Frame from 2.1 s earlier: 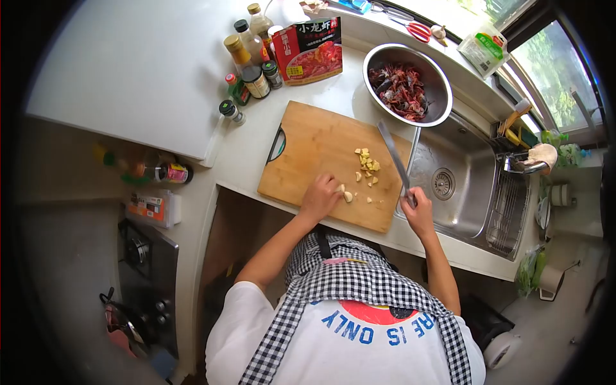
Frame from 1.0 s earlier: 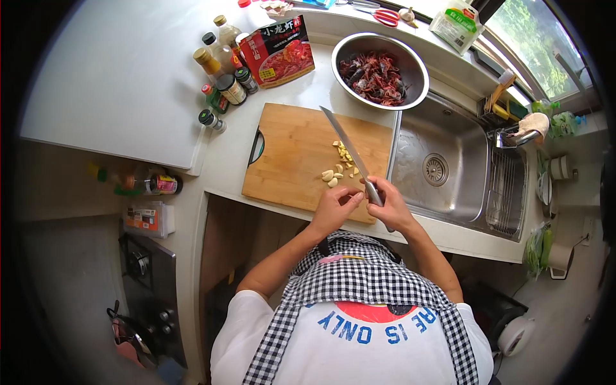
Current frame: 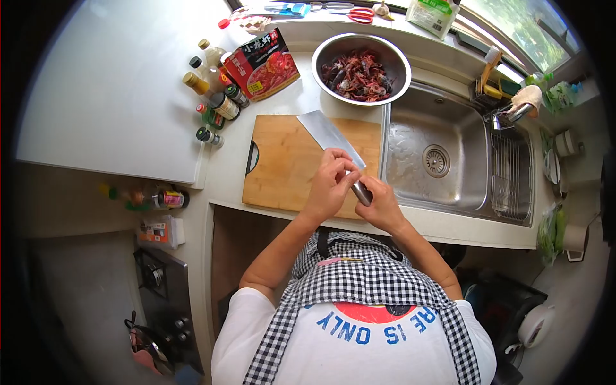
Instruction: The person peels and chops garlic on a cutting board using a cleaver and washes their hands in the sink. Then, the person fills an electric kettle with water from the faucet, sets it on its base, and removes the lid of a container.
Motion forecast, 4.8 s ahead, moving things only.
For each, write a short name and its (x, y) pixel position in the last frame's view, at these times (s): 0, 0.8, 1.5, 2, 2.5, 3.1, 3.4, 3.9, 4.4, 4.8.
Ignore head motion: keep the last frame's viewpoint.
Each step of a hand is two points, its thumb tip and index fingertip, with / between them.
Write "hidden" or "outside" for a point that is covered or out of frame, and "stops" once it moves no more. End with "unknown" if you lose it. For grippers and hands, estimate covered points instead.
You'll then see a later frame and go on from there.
steel cleaver: (333, 141) (360, 164) (344, 163) (325, 162) (319, 166) (319, 161) (318, 159) (316, 161) (313, 165) (311, 167)
left hand: (360, 176)/(358, 175) (362, 143)/(363, 128) (332, 183)/(326, 168) (328, 184)/(324, 173) (325, 185)/(324, 177) (324, 186)/(322, 176) (323, 188)/(317, 177) (321, 186)/(317, 178) (320, 188)/(318, 182) (319, 189)/(318, 183)
right hand: (361, 203)/(358, 181) (362, 197)/(368, 184) (363, 197)/(370, 203) (350, 188)/(354, 198) (342, 187)/(351, 196) (343, 182)/(352, 193) (344, 180)/(353, 193) (342, 181)/(352, 193) stops

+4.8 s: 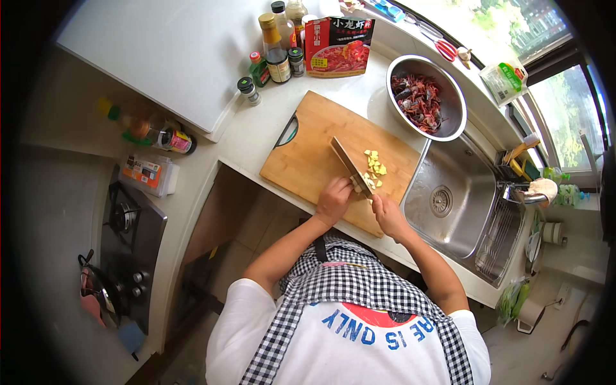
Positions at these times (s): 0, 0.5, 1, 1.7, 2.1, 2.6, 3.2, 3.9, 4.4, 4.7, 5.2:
steel cleaver: (352, 168) (347, 170) (350, 176) (384, 174) (388, 173) (377, 169) (369, 168) (363, 168) (362, 174) (358, 171) (368, 196)
peeled garlic cloves: (357, 185) (362, 180) (364, 181) (368, 179) (370, 180) (366, 180) (362, 183) (369, 182) stops
left hand: (351, 192)/(352, 187) (351, 194)/(352, 188) (348, 190)/(348, 186) (364, 191)/(363, 184) (361, 188)/(368, 178) (361, 188)/(363, 180) (359, 190)/(360, 185) (358, 192)/(359, 188) (352, 188)/(352, 185) (352, 193)/(353, 189) (334, 185)/(335, 182)
right hand: (375, 196)/(377, 209) (372, 197)/(375, 209) (373, 200)/(377, 213) (401, 200)/(396, 218) (402, 201)/(395, 220) (389, 196)/(385, 213) (384, 198)/(381, 215) (376, 198)/(373, 213) (380, 200)/(380, 217) (377, 195)/(377, 211) (395, 202)/(401, 221)

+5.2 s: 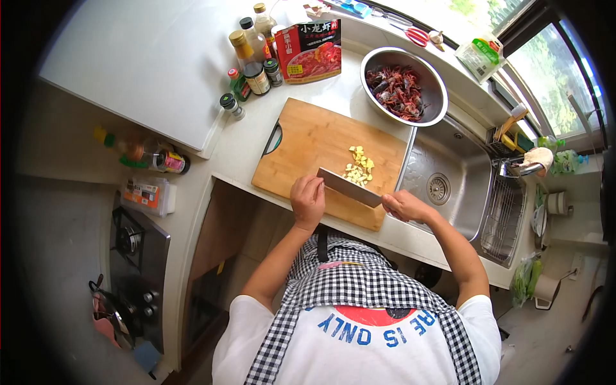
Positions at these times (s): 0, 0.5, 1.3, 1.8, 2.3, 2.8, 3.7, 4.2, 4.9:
steel cleaver: (351, 190) (358, 159) (370, 146) (381, 140) (354, 183) (349, 193) (321, 180) stops
peeled garlic cloves: (357, 175) (358, 170) (360, 163) stops
left hand: (320, 184)/(320, 181) (317, 184)/(317, 179) (321, 178)/(320, 172) (366, 169)/(367, 164) (331, 135)/(327, 130) (345, 143)/(345, 137) (395, 180)/(393, 180) (435, 218)/(436, 207) (432, 216)/(433, 205)
right hand: (383, 193)/(393, 211) (392, 173)/(399, 193) (404, 159)/(404, 182) (403, 168)/(389, 187) (388, 208)/(394, 202) (373, 218)/(387, 210) (410, 218)/(416, 198) (444, 211)/(448, 203) (460, 214)/(464, 204)

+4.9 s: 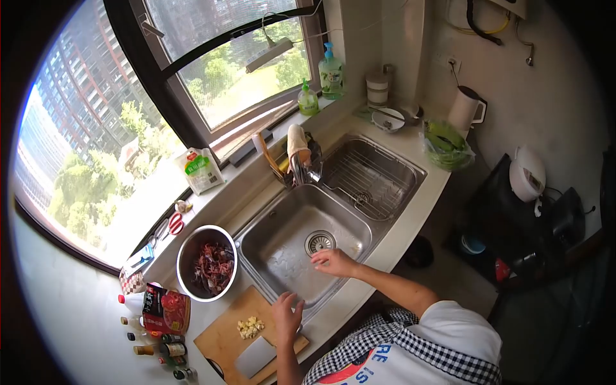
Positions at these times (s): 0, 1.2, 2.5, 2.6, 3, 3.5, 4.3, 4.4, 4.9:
white electric kettle with black lid: (465, 110) (465, 110) (468, 99) (469, 99) (464, 100) (462, 96) (474, 85) (474, 82) (447, 94)
round kettle base with cord: hidden hidden (480, 129) (480, 129) hidden hidden (473, 154) (485, 149) (464, 109)
left hand: (302, 304)/(296, 297) (388, 217)/(384, 205) (466, 130)/(465, 126) (472, 123)/(470, 119) (478, 116)/(473, 111) (477, 111)/(472, 112) (480, 93)/(479, 93) (480, 89)/(479, 90) (469, 97)/(467, 97)
right hand: (317, 269)/(311, 260) (480, 151)/(477, 148) (480, 113)/(478, 110) (475, 111)/(475, 111) (472, 111)/(473, 112) (475, 125)/(474, 126) (481, 141)/(481, 145) (488, 127)/(488, 133) (483, 71)/(480, 76)

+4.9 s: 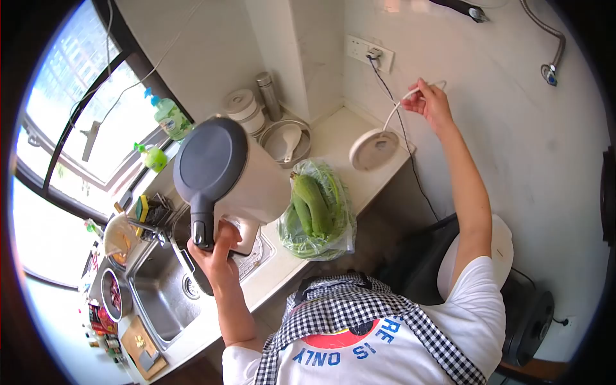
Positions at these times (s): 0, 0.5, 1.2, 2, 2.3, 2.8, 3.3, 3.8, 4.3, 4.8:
white electric kettle with black lid: (236, 183) (213, 227) (146, 334) (124, 300) (122, 295) (125, 287) stops
round kettle base with cord: (374, 150) (365, 141) stops
left hand: (227, 228)/(227, 226) (190, 267)/(214, 257) (174, 352)/(174, 351) (138, 316)/(137, 314) (134, 310)/(135, 309) (131, 306)/(132, 305) (128, 295)/(126, 293) (136, 299)/(130, 295) stops
right hand: (421, 81)/(411, 91) (390, 178)/(385, 180) (289, 218)/(288, 217) (160, 247)/(152, 234) (160, 251)/(152, 241) (156, 287)/(141, 260) (143, 293)/(133, 261) (150, 281)/(142, 259) (105, 246)/(100, 239) (103, 251)/(107, 248)

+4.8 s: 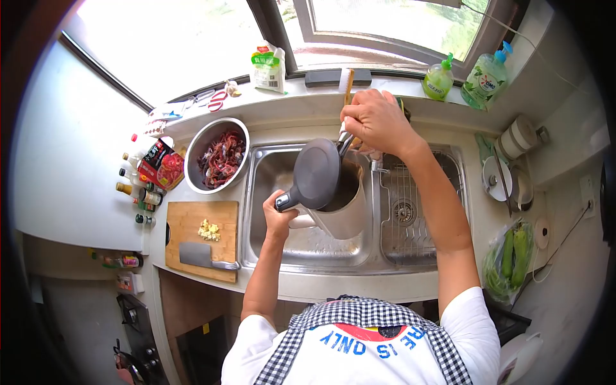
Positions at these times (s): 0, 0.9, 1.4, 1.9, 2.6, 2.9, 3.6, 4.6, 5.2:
beige dishcloth: (364, 140) (370, 122) stops
left hand: (297, 212)/(292, 203) (301, 217)/(296, 208) (297, 217)/(294, 206) (300, 218)/(294, 209) (299, 219)/(293, 211) (299, 218)/(293, 211) stops
right hand: (348, 123)/(350, 124) (392, 186)/(396, 163) (390, 181)/(390, 169) (388, 181)/(389, 169) stops

